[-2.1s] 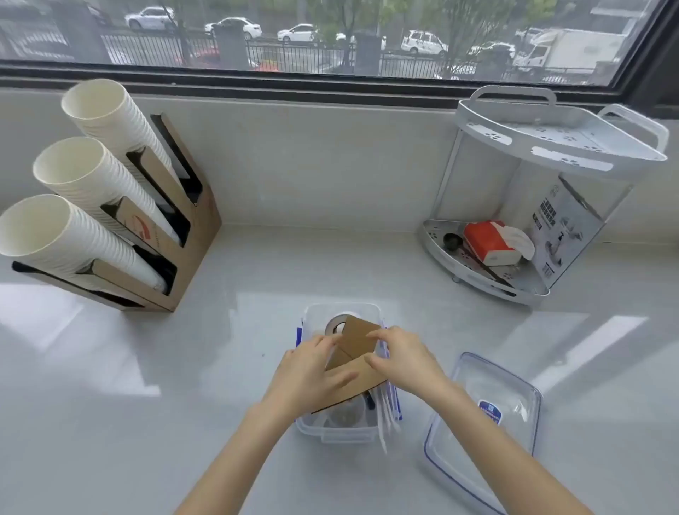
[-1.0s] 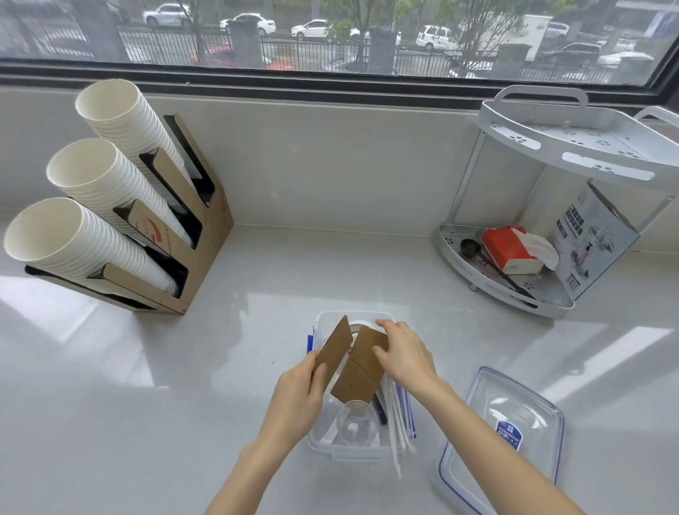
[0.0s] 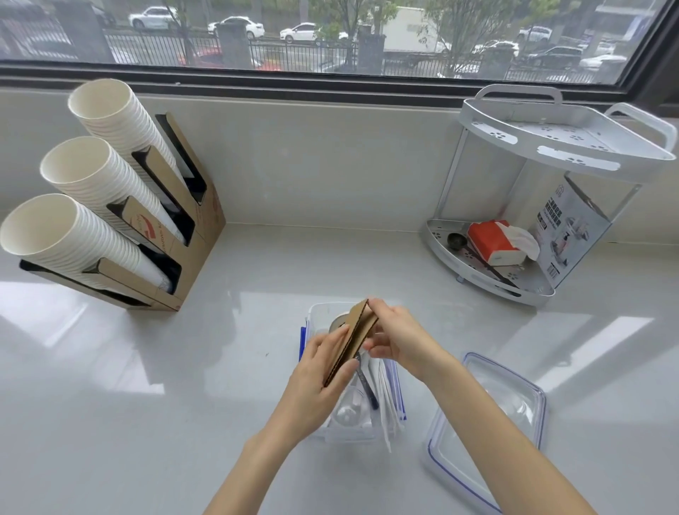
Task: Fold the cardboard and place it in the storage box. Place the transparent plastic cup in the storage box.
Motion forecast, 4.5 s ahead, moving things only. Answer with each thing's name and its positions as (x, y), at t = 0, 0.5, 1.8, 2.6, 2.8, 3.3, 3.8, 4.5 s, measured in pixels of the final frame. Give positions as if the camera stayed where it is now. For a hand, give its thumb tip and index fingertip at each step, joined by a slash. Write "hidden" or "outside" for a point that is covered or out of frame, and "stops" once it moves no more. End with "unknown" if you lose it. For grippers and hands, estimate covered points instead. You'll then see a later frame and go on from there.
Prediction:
brown cardboard sleeve: (347, 340) (339, 346) (297, 342) (319, 358) (316, 361) (318, 371) (315, 395) (315, 395)
brown cardboard sleeve: (354, 342) (341, 347) (301, 344) (319, 358) (318, 362) (320, 371) (317, 395) (317, 395)
transparent plastic cups: (348, 410) (348, 410) (348, 410) (348, 410) (348, 410) (353, 374) (363, 350) (360, 342)
left hand: (356, 356)/(356, 322) (355, 361)/(353, 327) (290, 349)/(293, 327) (312, 374)/(312, 336) (311, 376)/(310, 344) (320, 381)/(311, 356) (352, 381)/(343, 377) (332, 362)/(336, 362)
right hand: (365, 296)/(350, 322) (336, 314)/(336, 313) (341, 351)/(339, 353) (356, 355)/(357, 359) (355, 357)/(356, 359) (352, 352)/(345, 356) (380, 335)/(373, 339) (383, 337)/(377, 343)

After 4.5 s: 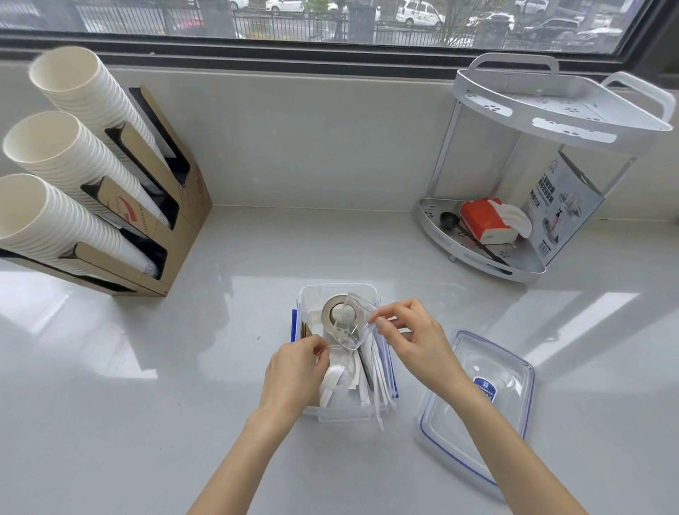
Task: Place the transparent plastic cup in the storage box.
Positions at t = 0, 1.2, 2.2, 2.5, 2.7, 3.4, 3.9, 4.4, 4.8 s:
transparent plastic cups: (351, 323) (340, 343) (309, 335) (301, 327) (297, 327) (299, 332) (299, 333) (304, 335) (318, 344)
paper-wrapped straws: (377, 374) (377, 374) (377, 374) (377, 374) (377, 374) (377, 374) (362, 349) (362, 347) (367, 344)
white label roll: (342, 314) (342, 314) (342, 314) (341, 316) (339, 315) (325, 314) stops
left hand: (324, 343)/(328, 344) (332, 351)/(344, 336) (315, 334)/(304, 316) (303, 323)/(294, 310) (299, 324)/(292, 314) (300, 328)/(293, 316) (302, 327)/(293, 315) (307, 329)/(296, 315) (326, 334)/(307, 312)
right hand: (375, 317)/(368, 323) (353, 358)/(346, 349) (356, 306)/(352, 288) (355, 301)/(354, 291) (353, 295)/(355, 294) (341, 312)/(345, 309) (339, 352)/(344, 344) (341, 362)/(344, 350) (366, 355)/(356, 313)

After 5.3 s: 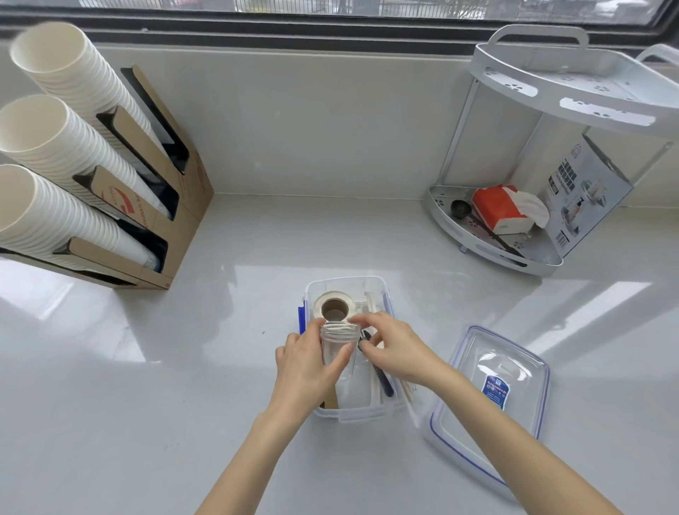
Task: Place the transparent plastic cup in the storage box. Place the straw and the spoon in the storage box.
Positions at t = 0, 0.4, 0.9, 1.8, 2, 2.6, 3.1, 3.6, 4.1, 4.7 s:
transparent plastic cups: (339, 346) (343, 363) (342, 375) (348, 386) stops
paper-wrapped straws: (378, 356) (378, 356) (378, 356) (389, 346) (390, 349) (394, 350) (392, 348) (368, 309) (353, 324) (390, 312)
plastic spoon and fork bunch: (377, 364) (377, 364) (377, 364) (377, 364) (388, 360) (390, 353) (385, 350) (372, 321) (346, 341) (339, 359)
left hand: (351, 335)/(324, 311) (357, 359)/(339, 337) (348, 359)/(345, 335) (385, 342)/(366, 329) (390, 336)/(385, 336) (393, 340)/(386, 335) (394, 345)/(383, 335) (372, 302)/(380, 301) (349, 307)/(362, 302) (363, 320)/(346, 334)
right hand: (360, 338)/(345, 319) (352, 358)/(349, 360) (361, 343)/(355, 333) (398, 363)/(404, 347) (400, 367)/(403, 347) (387, 364)/(399, 344) (382, 356)/(399, 345) (376, 321)/(387, 342) (371, 317)/(366, 331) (365, 295)/(358, 309)

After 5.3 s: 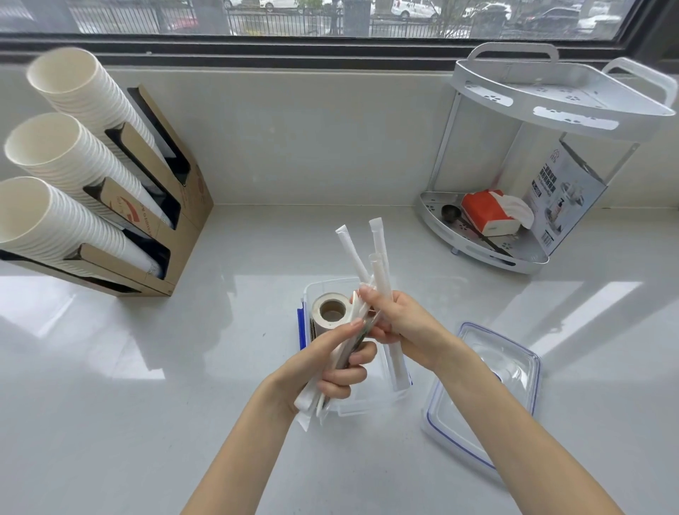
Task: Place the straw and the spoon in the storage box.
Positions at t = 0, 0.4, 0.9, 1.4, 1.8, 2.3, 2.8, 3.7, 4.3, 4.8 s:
paper-wrapped straws: (377, 299) (430, 264) (404, 289) (383, 317) (385, 318) (380, 332) (374, 352) stops
plastic spoon and fork bunch: (345, 348) (344, 350) (310, 337) (334, 343) (322, 346) (317, 344) (309, 336) stops
left hand: (365, 318)/(382, 339) (357, 332)/(378, 350) (315, 318)/(324, 333) (343, 334)/(345, 343) (331, 337)/(335, 344) (325, 334)/(334, 337) (316, 325)/(325, 330) stops
right hand: (357, 283)/(353, 308) (427, 247)/(417, 260) (396, 277)/(385, 285) (372, 298)/(373, 311) (379, 295)/(378, 312) (362, 304)/(372, 313) (375, 298)/(367, 314) (372, 316)/(372, 288) (364, 350)/(362, 344) (364, 356)/(367, 354)

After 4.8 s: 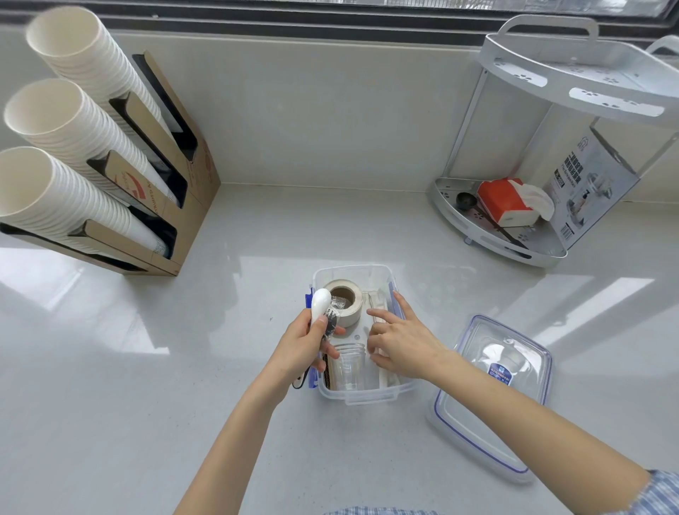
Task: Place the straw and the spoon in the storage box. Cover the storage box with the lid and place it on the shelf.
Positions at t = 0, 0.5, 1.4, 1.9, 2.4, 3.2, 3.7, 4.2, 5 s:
plastic spoon and fork bunch: (316, 327) (323, 324) (383, 338) (381, 347) (401, 358) (401, 358) (401, 358) hidden hidden
clear lid with blue trim: (495, 385) (495, 385) (495, 385) (495, 385) (495, 385) (499, 390) (491, 334) (371, 326) (360, 326)
left hand: (323, 315)/(334, 317) (332, 311)/(342, 314) (376, 333)/(393, 328) (377, 303)/(394, 325) (417, 309)/(422, 300) (490, 375)/(456, 351) (447, 324)/(434, 302) (332, 341)/(350, 335) (322, 336)/(315, 316)
right hand: (373, 345)/(375, 343) (375, 327)/(366, 324) (388, 321)/(382, 316) (387, 334)/(385, 340) (452, 310)/(445, 295) (530, 398)/(541, 403) (516, 339)/(521, 330) (412, 316)/(406, 307) (395, 320)/(402, 304)

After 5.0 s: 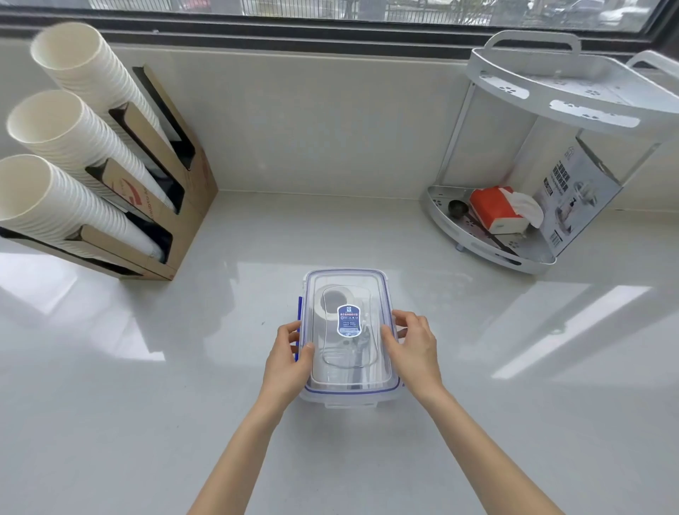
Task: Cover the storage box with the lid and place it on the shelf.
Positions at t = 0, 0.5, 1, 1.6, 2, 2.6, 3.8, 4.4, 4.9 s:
clear lid with blue trim: (348, 330) (349, 330) (348, 330) (348, 330) (348, 330) (349, 331) (458, 194) (618, 21) outside
clear storage box with blue latches: (348, 342) (348, 342) (348, 342) (348, 342) (348, 342) (348, 340) (443, 216) (564, 89) outside
left hand: (311, 340)/(305, 320) (311, 339)/(303, 318) (311, 339)/(304, 318) (310, 343)/(310, 326) (309, 340)/(301, 319) (313, 341)/(300, 320) (412, 218)/(373, 187) (516, 59)/(473, 45) outside
right hand: (383, 324)/(391, 309) (380, 325)/(395, 332) (387, 321)/(396, 326) (387, 323)/(395, 331) (385, 323)/(394, 328) (377, 344)/(396, 320) (500, 207)/(505, 181) (655, 43)/(642, 25) outside

